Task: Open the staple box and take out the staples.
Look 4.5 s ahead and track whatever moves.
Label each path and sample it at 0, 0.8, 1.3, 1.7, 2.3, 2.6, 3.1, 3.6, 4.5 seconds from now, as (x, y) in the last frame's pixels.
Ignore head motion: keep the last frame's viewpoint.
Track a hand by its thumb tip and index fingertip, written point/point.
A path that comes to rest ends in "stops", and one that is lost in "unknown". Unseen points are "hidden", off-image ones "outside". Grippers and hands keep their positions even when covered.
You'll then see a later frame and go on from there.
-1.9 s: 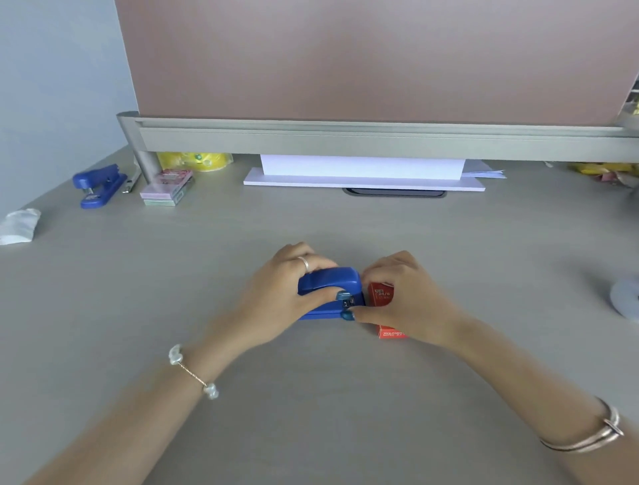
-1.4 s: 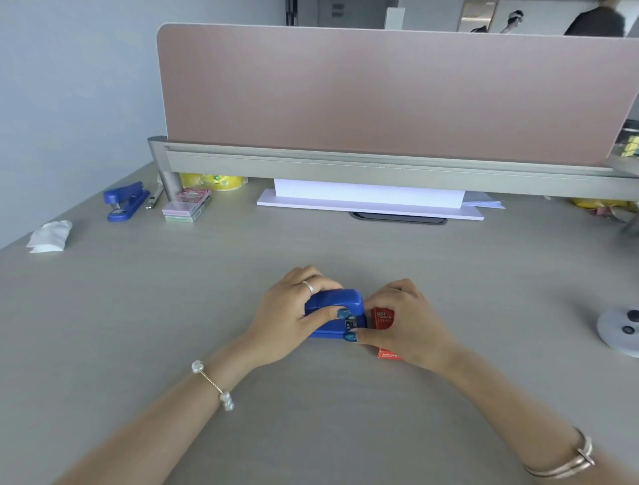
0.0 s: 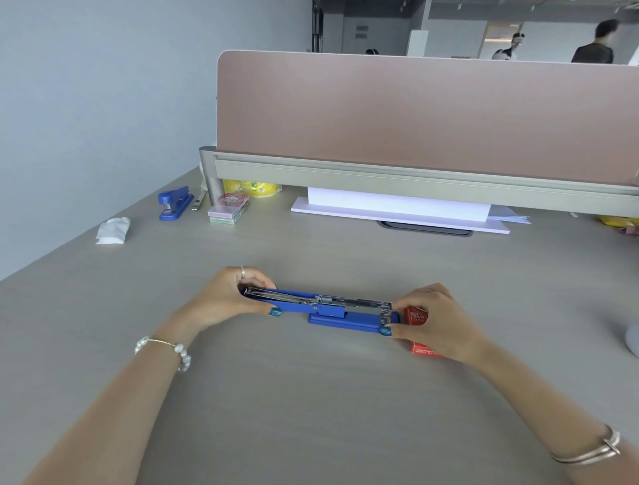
red staple box: (421, 332) (441, 322) (450, 325) stops
left hand: (277, 315)/(275, 294) (442, 318)/(428, 289) (471, 353)/(446, 294) (475, 358)/(445, 310) (466, 357)/(439, 304) (463, 357)/(437, 308) (463, 356)/(437, 303) (463, 358)/(436, 304) (464, 356)/(436, 299)
right hand: (383, 329)/(385, 316) (415, 338)/(419, 288) (452, 305)/(437, 290) (454, 316)/(450, 309) (460, 310)/(443, 304) (449, 311)/(430, 304) (444, 308)/(429, 304) (451, 296)/(442, 300) (488, 296)/(458, 301)

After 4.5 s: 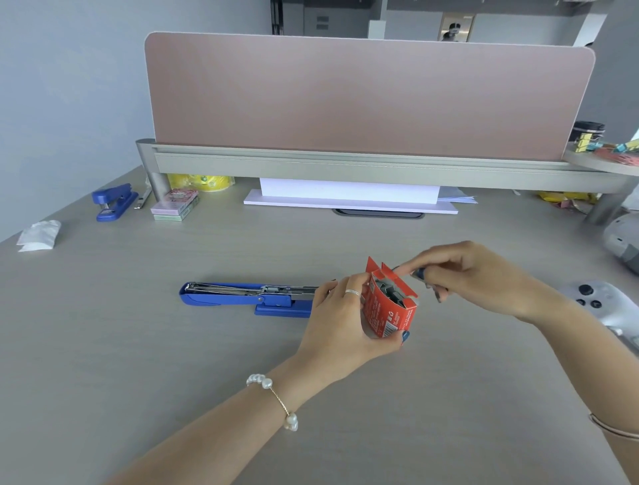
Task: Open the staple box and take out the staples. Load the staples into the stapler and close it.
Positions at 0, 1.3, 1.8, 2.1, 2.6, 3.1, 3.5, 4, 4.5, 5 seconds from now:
blue stapler: (276, 300) (276, 300) (276, 300) (276, 300) (274, 301) (271, 301) (271, 301) (272, 303) (285, 295) (313, 299)
red staple box: (388, 303) (404, 312) (392, 318) stops
silver strip of staples: (424, 277) (416, 266) (391, 269) (321, 286) (319, 290) (317, 291) (314, 294) (321, 295) (321, 295) hidden
left hand: (406, 332)/(379, 280) (416, 347)/(400, 289) (358, 318)/(359, 276) (291, 306)/(288, 272) (270, 301)/(265, 286) (266, 299)/(256, 257) (242, 294)/(221, 246) (218, 291)/(193, 229) (296, 264)/(294, 235) (329, 292)/(337, 267)
right hand: (423, 271)/(393, 279) (426, 257)/(403, 256) (390, 258)/(387, 256) (331, 284)/(330, 281) (332, 290)/(328, 287) (330, 299)/(323, 297) (319, 302)/(308, 293) (325, 314)/(310, 262) (339, 318)/(334, 304) (338, 318)/(338, 304)

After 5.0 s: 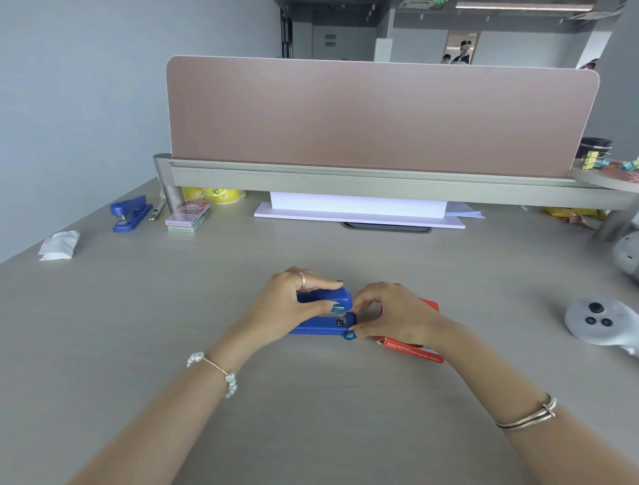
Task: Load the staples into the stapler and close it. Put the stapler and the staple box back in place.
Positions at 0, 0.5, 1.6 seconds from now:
red staple box: (412, 336) (412, 336) (418, 313)
left hand: (339, 305)/(347, 281) (337, 313)/(347, 291) (298, 314)/(313, 290)
right hand: (347, 332)/(347, 318) (350, 334)/(348, 319) (418, 342)/(401, 315)

